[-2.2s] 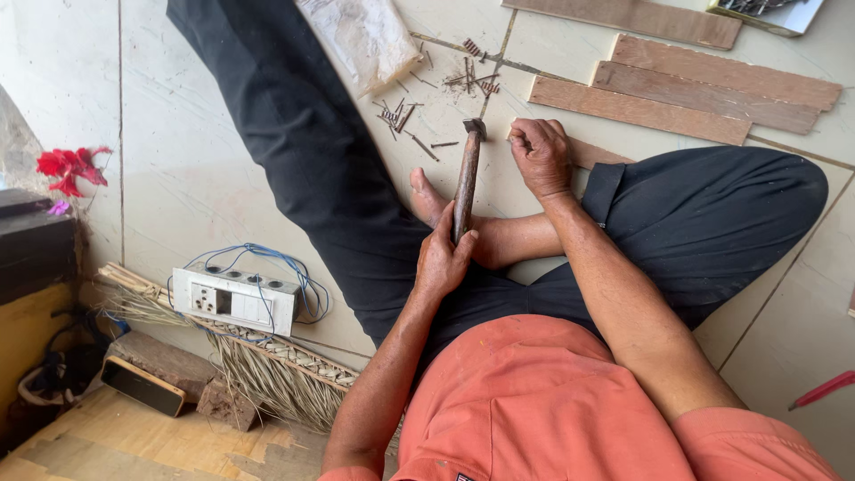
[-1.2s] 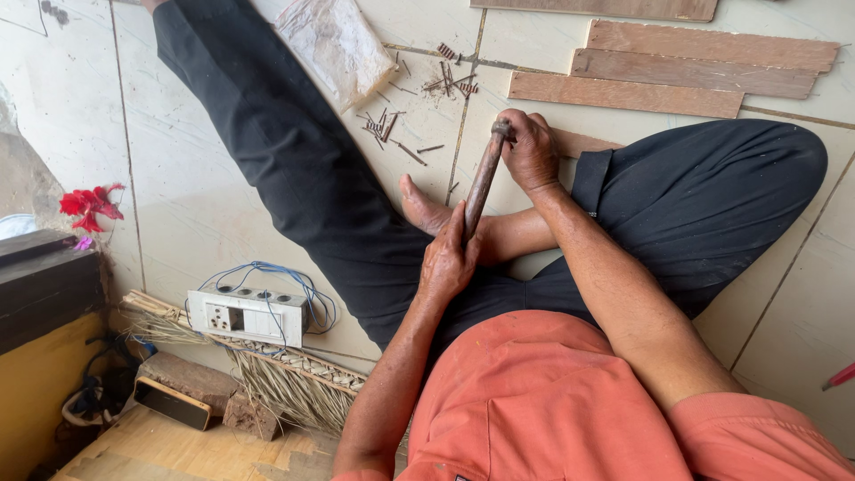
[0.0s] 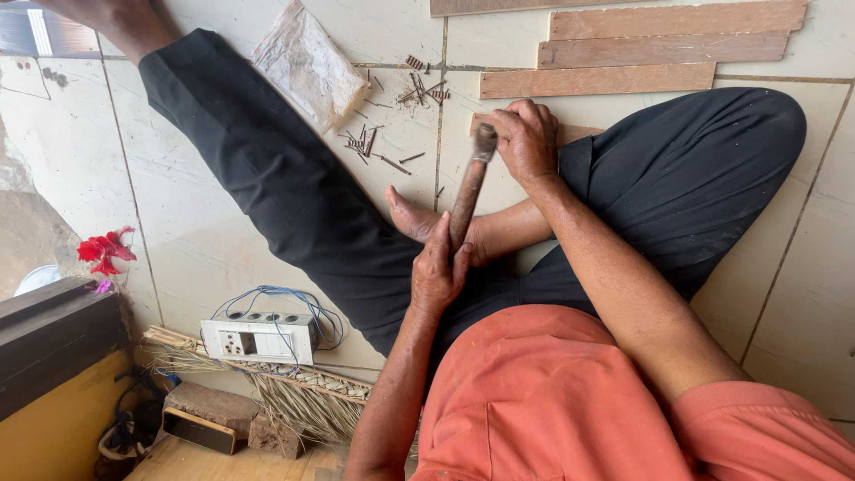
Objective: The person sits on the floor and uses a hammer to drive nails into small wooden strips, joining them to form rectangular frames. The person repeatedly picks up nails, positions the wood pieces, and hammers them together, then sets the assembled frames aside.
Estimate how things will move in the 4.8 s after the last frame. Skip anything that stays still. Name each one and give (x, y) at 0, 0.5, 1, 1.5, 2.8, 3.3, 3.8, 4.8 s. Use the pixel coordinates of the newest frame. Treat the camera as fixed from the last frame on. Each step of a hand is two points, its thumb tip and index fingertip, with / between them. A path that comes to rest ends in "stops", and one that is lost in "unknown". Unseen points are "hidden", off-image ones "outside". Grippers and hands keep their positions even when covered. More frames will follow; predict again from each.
hammer with wooden handle: (469, 191) (457, 177) (439, 180) (405, 172) (410, 170) (406, 169) (411, 170) (421, 168)
reddish plywood strip: (574, 134) (574, 132) (575, 132) (519, 111) (566, 119) (542, 135) (549, 134) (558, 135)
reddish plywood strip: (597, 81) (597, 81) (597, 81) (597, 81) (597, 81) (597, 81) (597, 81) (574, 56)
left hand: (470, 238)/(445, 207) (462, 233)/(438, 204) (449, 229)/(428, 201) (427, 214)/(406, 193) (430, 213)/(409, 191) (427, 212)/(410, 191) (431, 213)/(414, 191) (440, 210)/(417, 188)
right hand: (500, 138)/(493, 113) (493, 142)/(494, 112) (493, 144)/(494, 114) (431, 131)/(418, 104) (620, 69)/(649, 65) (580, 104)/(623, 83) (547, 134)/(531, 123) (526, 51)/outside

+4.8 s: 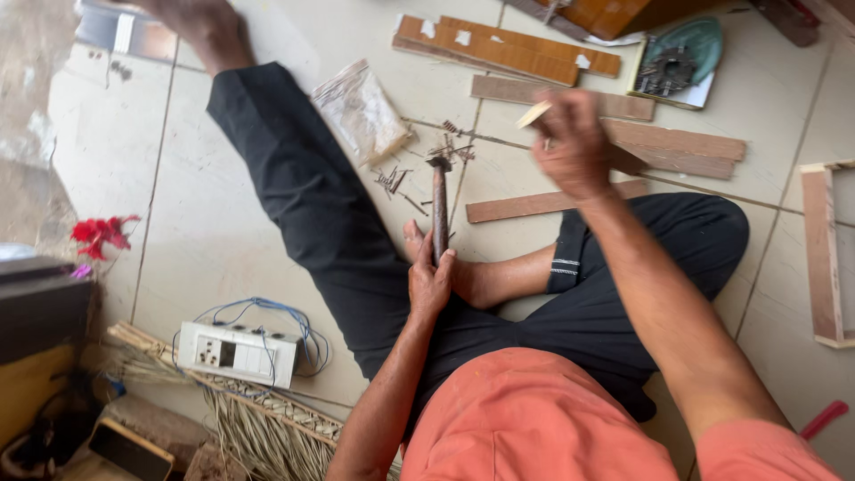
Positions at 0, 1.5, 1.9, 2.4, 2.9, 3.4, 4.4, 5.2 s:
hammer with wooden handle: (440, 211) (445, 212) (446, 211) (446, 211) (447, 211) (448, 212) (456, 223) (467, 227)
reddish plywood strip: (588, 142) (586, 173) (593, 191) (595, 192) (594, 189) (600, 189) (598, 200) (577, 198)
left hand: (450, 251)/(432, 229) (455, 251)/(436, 229) (453, 247)/(436, 226) (455, 248)/(439, 226) (456, 248)/(440, 226) (457, 246)/(438, 224) (460, 252)/(452, 235) (463, 254)/(465, 243)
right hand: (547, 134)/(544, 90) (546, 194)/(553, 158) (541, 203)/(564, 161) (529, 198)/(491, 182) (506, 197)/(493, 190) (490, 199)/(480, 196) (534, 216)/(538, 172) (545, 209)/(537, 178)

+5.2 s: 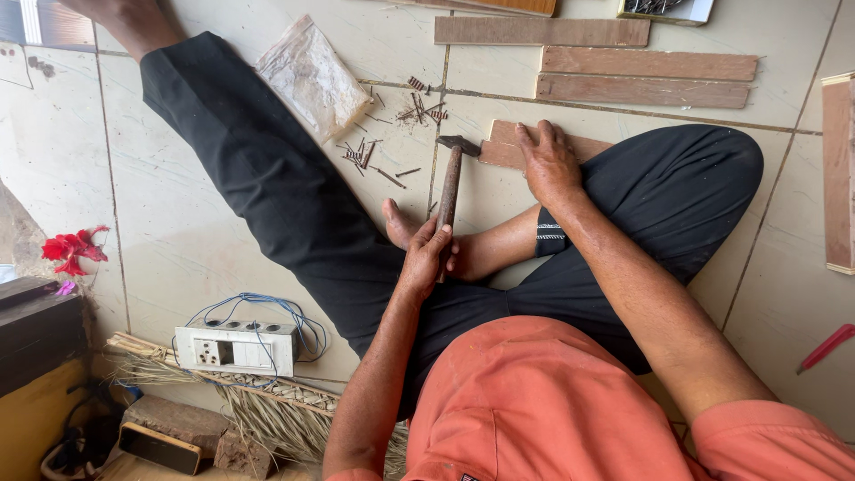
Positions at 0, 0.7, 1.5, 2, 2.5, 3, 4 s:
right hand: (533, 162)/(521, 127) (454, 128)/(450, 118) (415, 109)/(412, 108) (420, 108)/(421, 111) (418, 109)/(422, 108) (420, 115)/(424, 114) (507, 118)/(506, 93)

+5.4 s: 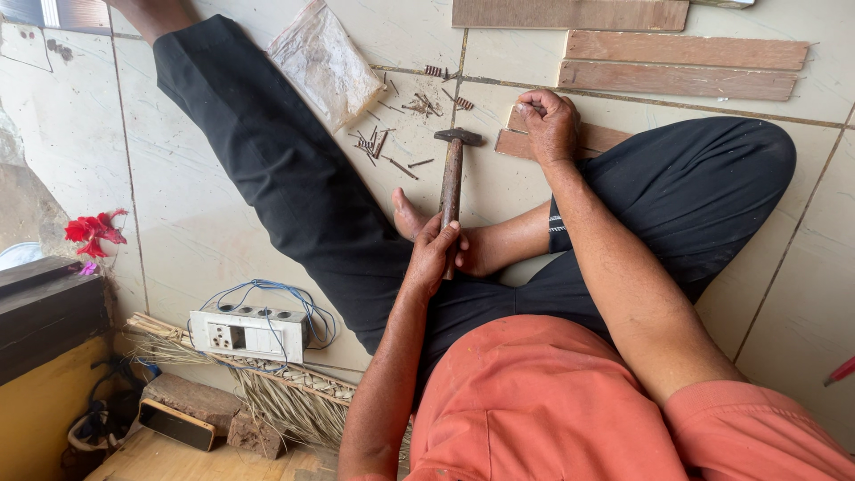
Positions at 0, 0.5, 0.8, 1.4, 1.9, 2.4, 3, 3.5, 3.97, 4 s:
hammer with wooden handle: (452, 188) (451, 189) (451, 188) (492, 157) (492, 155) (497, 148) (494, 151) (462, 202) (446, 196) (446, 197)
reddish plywood strip: (605, 138) (605, 138) (610, 129) (616, 122) (617, 120) (618, 123) (616, 124) (609, 125) (616, 121) (616, 121)
left hand: (455, 220)/(461, 210) (456, 220)/(461, 211) (456, 220)/(462, 212) (494, 207)/(472, 170) (489, 211)/(467, 177) (492, 207)/(471, 175) (488, 206)/(470, 172) (464, 248)/(450, 223) (453, 233)/(451, 214) (454, 233)/(452, 214)
right hand: (517, 102)/(522, 97) (517, 105)/(520, 100) (514, 110)/(516, 104) (514, 111)/(518, 92) (513, 111)/(518, 93) (525, 115)/(526, 75) (526, 116)/(530, 72) (514, 111)/(515, 93) (434, 103)/(427, 107) (433, 101)/(427, 107)

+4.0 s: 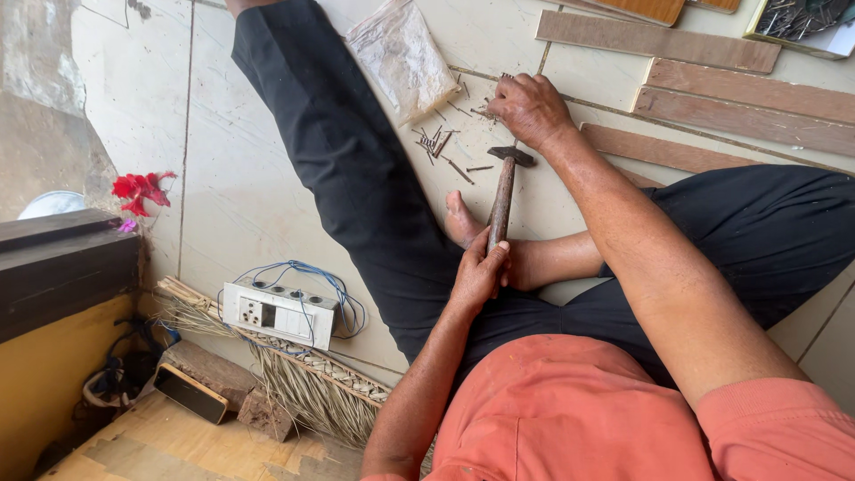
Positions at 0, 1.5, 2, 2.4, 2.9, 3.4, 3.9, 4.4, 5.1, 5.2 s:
hammer with wooden handle: (501, 206) (501, 203) (501, 202) (501, 202) (501, 202) (500, 202) (500, 201) (543, 192) (550, 182) (543, 183)
reddish plywood strip: (665, 152) (665, 152) (665, 152) (665, 152) (665, 152) (665, 152) (665, 152) (683, 146) (690, 148) (690, 147)
small nail: hidden (602, 136) (594, 138) (592, 137) (592, 137) (590, 136) (585, 140) hidden hidden hidden
left hand: (506, 243)/(503, 223) (506, 238)/(504, 222) (507, 237)/(503, 223) (507, 237)/(504, 224) (507, 237)/(504, 222) (507, 237)/(501, 222) (507, 237)/(504, 222) (530, 249)/(515, 210) (531, 238)/(521, 200) (528, 234)/(516, 196)
right hand: (500, 108)/(492, 113) (593, 135)/(595, 130) (585, 135)/(589, 132) (584, 134)/(587, 134) (585, 134)/(589, 134) (584, 135)/(586, 134) (581, 139)/(583, 138) (580, 141)/(584, 123) stops

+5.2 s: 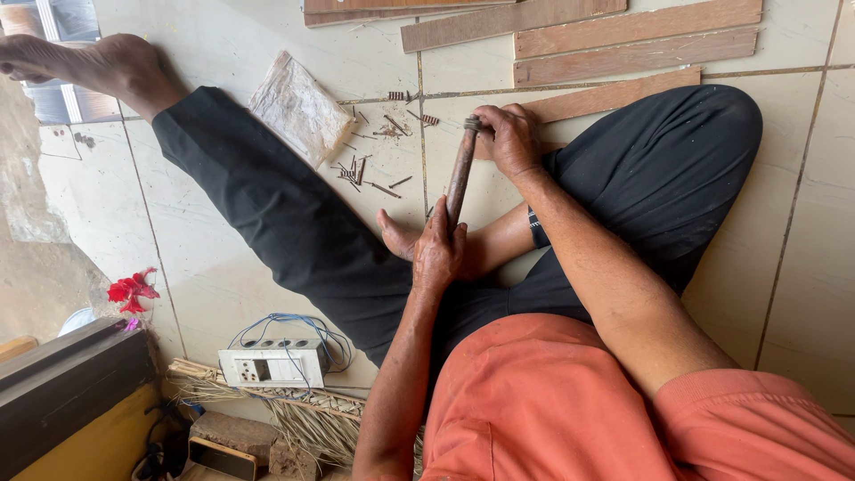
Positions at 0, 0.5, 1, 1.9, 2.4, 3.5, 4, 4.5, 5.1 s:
hammer with wooden handle: (460, 178) (459, 173) (460, 176) (456, 177) (408, 198) (441, 219) (440, 194) stops
reddish plywood strip: (597, 98) (596, 99) (598, 100) (594, 101) (572, 111) stops
left hand: (462, 228)/(439, 197) (461, 227)/(439, 197) (461, 228)/(438, 198) (459, 224)/(437, 196) (425, 240)/(408, 220) (451, 244)/(432, 217) (448, 236)/(429, 212) stops
right hand: (481, 129)/(476, 113) (493, 125)/(483, 98) (495, 126)/(483, 100) (495, 124)/(483, 104) (505, 107)/(492, 84) (369, 112)/(372, 114) (489, 120)/(486, 106) (478, 134)/(480, 131) (479, 132)/(481, 130)

